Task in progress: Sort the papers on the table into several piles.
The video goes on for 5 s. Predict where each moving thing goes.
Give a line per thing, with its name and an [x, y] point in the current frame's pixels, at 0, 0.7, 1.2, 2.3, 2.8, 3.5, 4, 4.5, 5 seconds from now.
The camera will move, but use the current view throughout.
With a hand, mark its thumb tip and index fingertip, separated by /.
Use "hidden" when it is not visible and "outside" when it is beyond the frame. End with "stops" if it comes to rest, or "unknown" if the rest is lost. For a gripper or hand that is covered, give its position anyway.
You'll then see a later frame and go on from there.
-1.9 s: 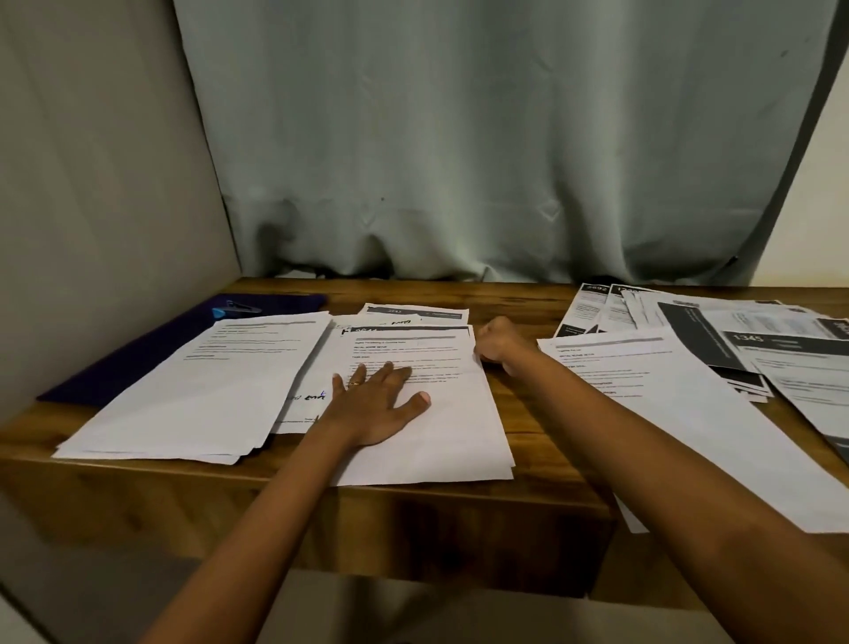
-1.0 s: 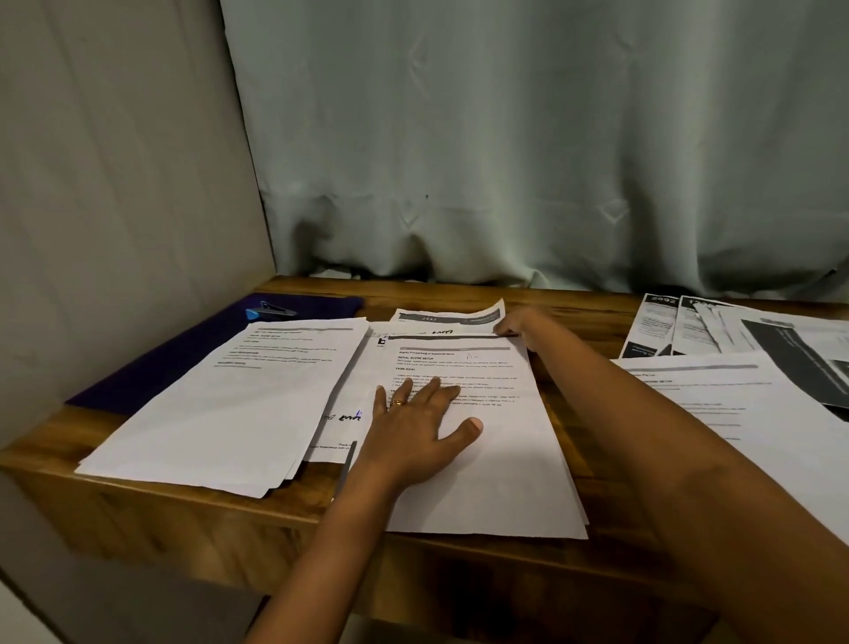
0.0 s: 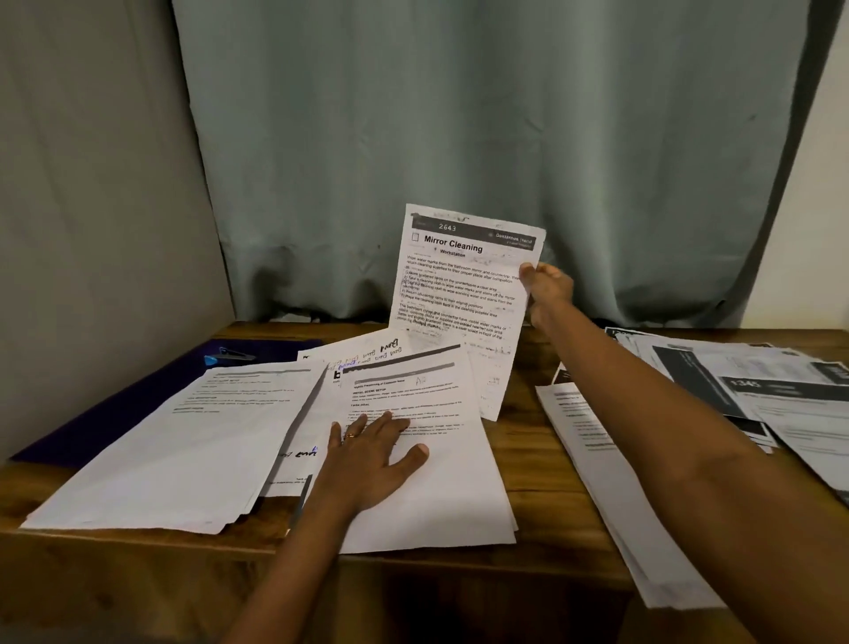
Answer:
Mirror Cleaning sheet: [460, 308] [689, 238] [820, 396] [694, 478] stops
1345 sheet with dark bands: [809, 425] [809, 425] [809, 425] outside outside [439, 294] [261, 400] [225, 418] [223, 416]
left hand: [426, 450]/[409, 416] [424, 448]/[410, 417] [506, 424]/[480, 386] [703, 519]/[639, 449] [687, 492]/[638, 440] [344, 409]/[320, 364] [210, 488]/[208, 426] [216, 498]/[219, 445] [445, 434]/[428, 394]
right hand: [520, 270]/[519, 270] [811, 213]/[798, 212] outside outside outside [508, 287]/[507, 278] [303, 407]/[317, 389] [266, 423]/[286, 418] [470, 377]/[466, 374]

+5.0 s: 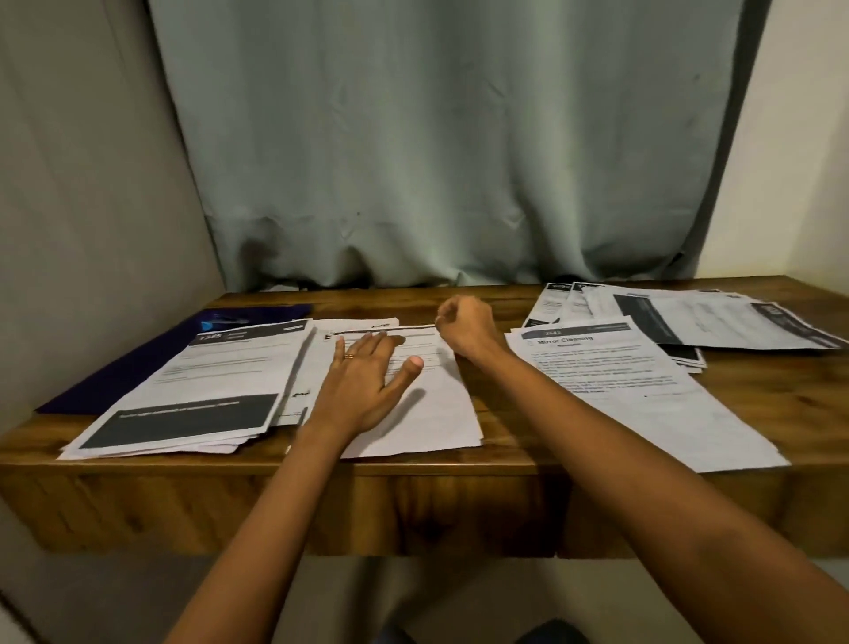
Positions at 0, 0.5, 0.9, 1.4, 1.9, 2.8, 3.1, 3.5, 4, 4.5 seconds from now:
3638 sheet with dark bands: [716, 321] [716, 321] [742, 318] [765, 335] [792, 353] outside [844, 385] outside [823, 383] [823, 383]
sheet with QR code and one photo: hidden hidden hidden [715, 296] [715, 296] [715, 296] [715, 296] [715, 296] [715, 296] [692, 289]
left hand: [418, 358]/[405, 334] [612, 376]/[586, 351] [690, 376]/[672, 349] [701, 394]/[669, 369] [704, 392]/[671, 367] [710, 377]/[678, 355] [768, 395]/[751, 356] [820, 428]/[801, 386] [821, 422]/[799, 383] [829, 426]/[809, 381]
right hand: [443, 321]/[440, 319] [647, 330]/[649, 323] [691, 343]/[689, 335] [733, 355]/[746, 373] [840, 394]/[797, 380] [826, 372]/[822, 350] outside outside [790, 307]/[795, 310] [739, 286]/[749, 286]

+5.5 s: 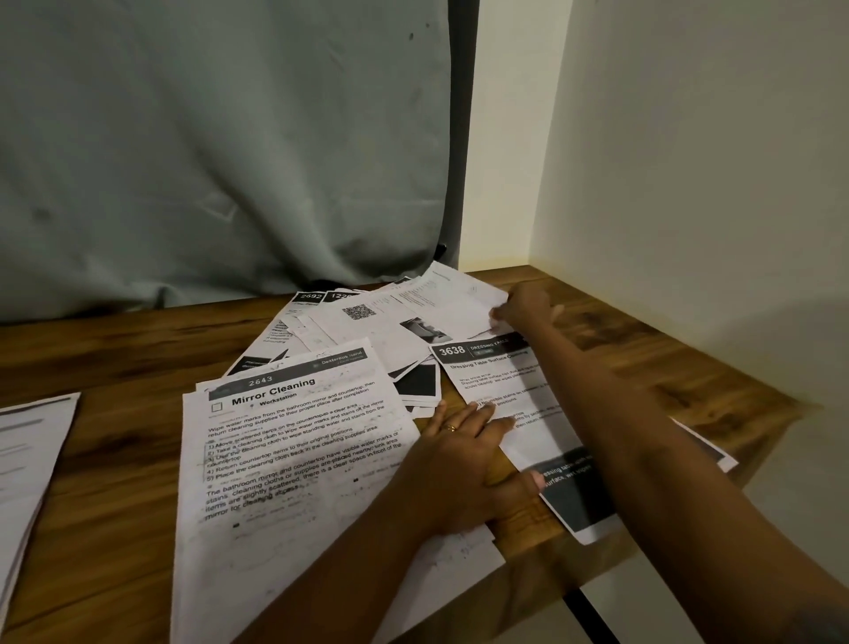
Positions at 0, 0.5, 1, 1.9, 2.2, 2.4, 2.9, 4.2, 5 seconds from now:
sheet with QR code and one photo: [405, 316] [467, 204] [584, 225] [85, 513] [99, 500] [75, 493] outside outside outside
left hand: [535, 473]/[515, 408] [535, 470]/[513, 410] [472, 338]/[432, 299] outside/[23, 475] outside outside unknown
right hand: [494, 312]/[509, 307] [570, 211]/[574, 213] [683, 249]/[685, 245] [317, 410]/[313, 405] [291, 414]/[296, 397] [268, 411]/[279, 397] [63, 473]/[79, 449] outside outside

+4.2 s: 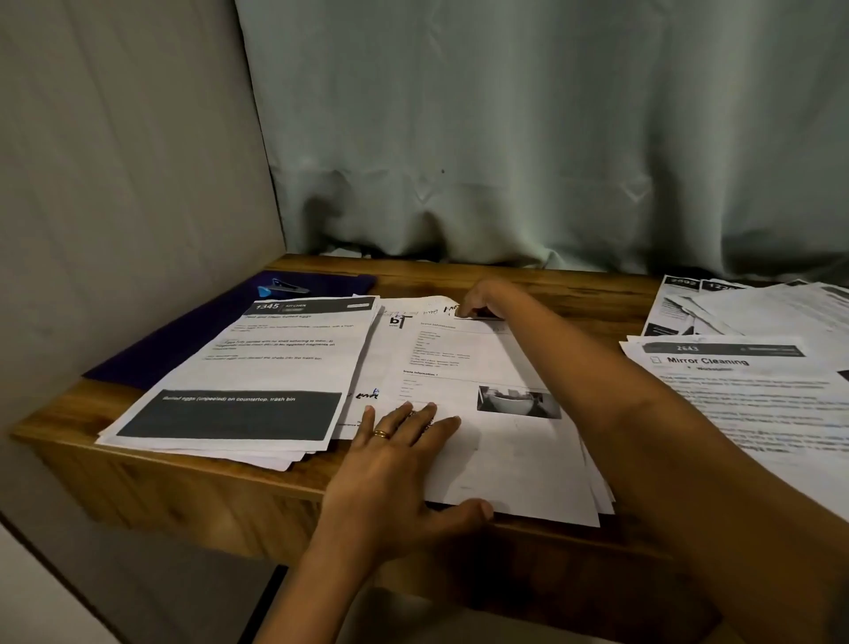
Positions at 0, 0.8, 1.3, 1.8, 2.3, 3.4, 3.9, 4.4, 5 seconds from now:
blinkit sheet with handwriting: [385, 359] [389, 342] [412, 302] [534, 184] [676, 264] outside outside outside [782, 455]
left hand: [483, 507]/[459, 405] [484, 507]/[458, 405] [486, 505]/[459, 404] [489, 501]/[462, 410] [483, 375]/[459, 323] [706, 379]/[707, 381] [832, 512]/[748, 430] [824, 425]/[731, 370] [782, 447]/[675, 380]
right hand: [456, 317]/[474, 314] [450, 304]/[453, 308] [469, 257]/[478, 247] [615, 157]/[631, 148] [764, 203]/[781, 209] outside outside outside outside

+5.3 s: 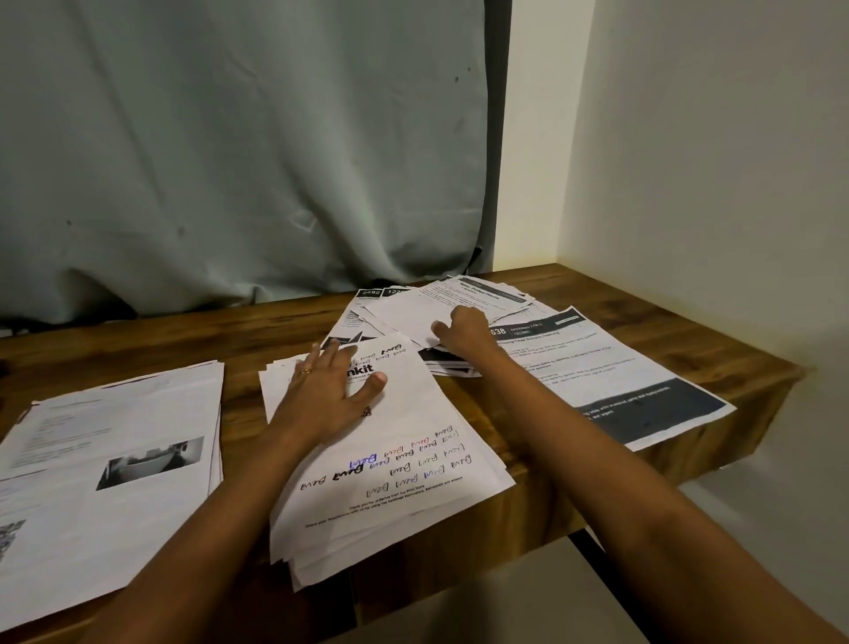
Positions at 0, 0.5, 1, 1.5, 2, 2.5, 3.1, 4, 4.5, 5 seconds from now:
Water Potted Plants sheet: [444, 305] [440, 305] [417, 281] [396, 358] [407, 370] [398, 340] [111, 472] [91, 490] stops
sheet with QR code and two photos: hidden hidden [462, 310] [462, 310] [462, 310] [462, 310] [462, 310] [462, 310] [462, 310] [427, 310]
left hand: [387, 372]/[356, 342] [385, 395]/[363, 363] [377, 378]/[359, 366] [297, 324]/[301, 335] [354, 368]/[333, 351] [276, 359]/[269, 351] outside [214, 411]/[214, 380] [331, 422]/[323, 391] [333, 425]/[325, 391]
right hand: [433, 322]/[450, 328] [417, 333]/[432, 324] [442, 276]/[445, 277] [443, 364]/[442, 369] [457, 387]/[473, 373] [452, 354]/[460, 328] [210, 444]/[217, 415] [281, 365]/[289, 360] [427, 326]/[456, 332] [440, 347]/[475, 327]

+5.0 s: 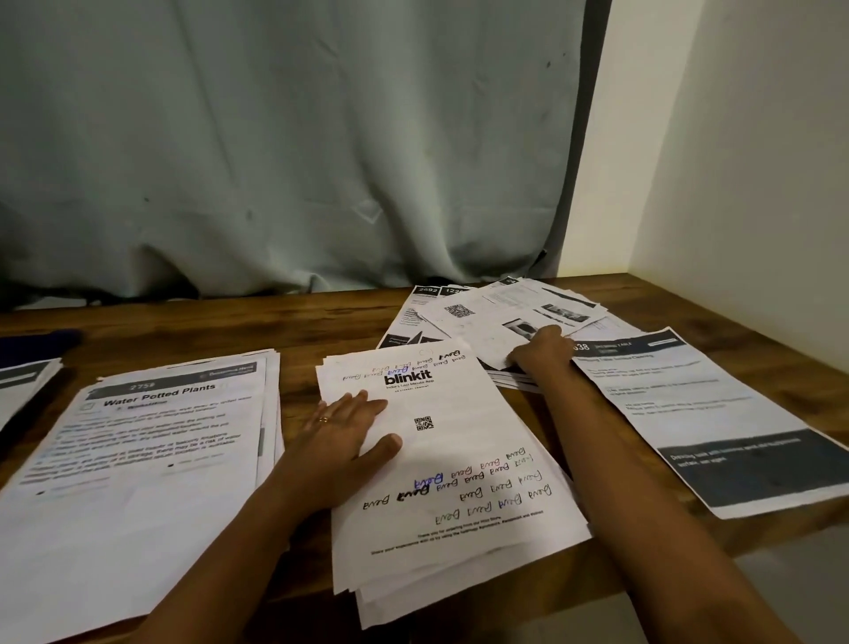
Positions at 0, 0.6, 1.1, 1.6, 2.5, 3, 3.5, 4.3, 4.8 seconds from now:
sheet with QR code and two photos: [511, 319] [498, 315] [510, 271] [671, 343] [792, 422] [732, 412] stops
2437 sheet with dark bands: hidden [595, 329] [595, 329] [595, 329] [595, 329] [595, 329] [536, 315] [529, 272] [517, 312]
left hand: [398, 435]/[387, 394] [400, 440]/[389, 395] [393, 425]/[390, 394] [418, 408]/[405, 384] [483, 395]/[466, 375] [452, 400]/[439, 376] [451, 400]/[438, 371] [448, 400]/[431, 377] [419, 370]/[415, 376]
right hand: [507, 357]/[547, 338] [530, 349]/[544, 333] [564, 329]/[571, 311] [777, 366]/[777, 373] [654, 389]/[655, 371] [574, 343]/[580, 346] [511, 348]/[540, 339] [567, 319]/[573, 314] [555, 344]/[563, 338]

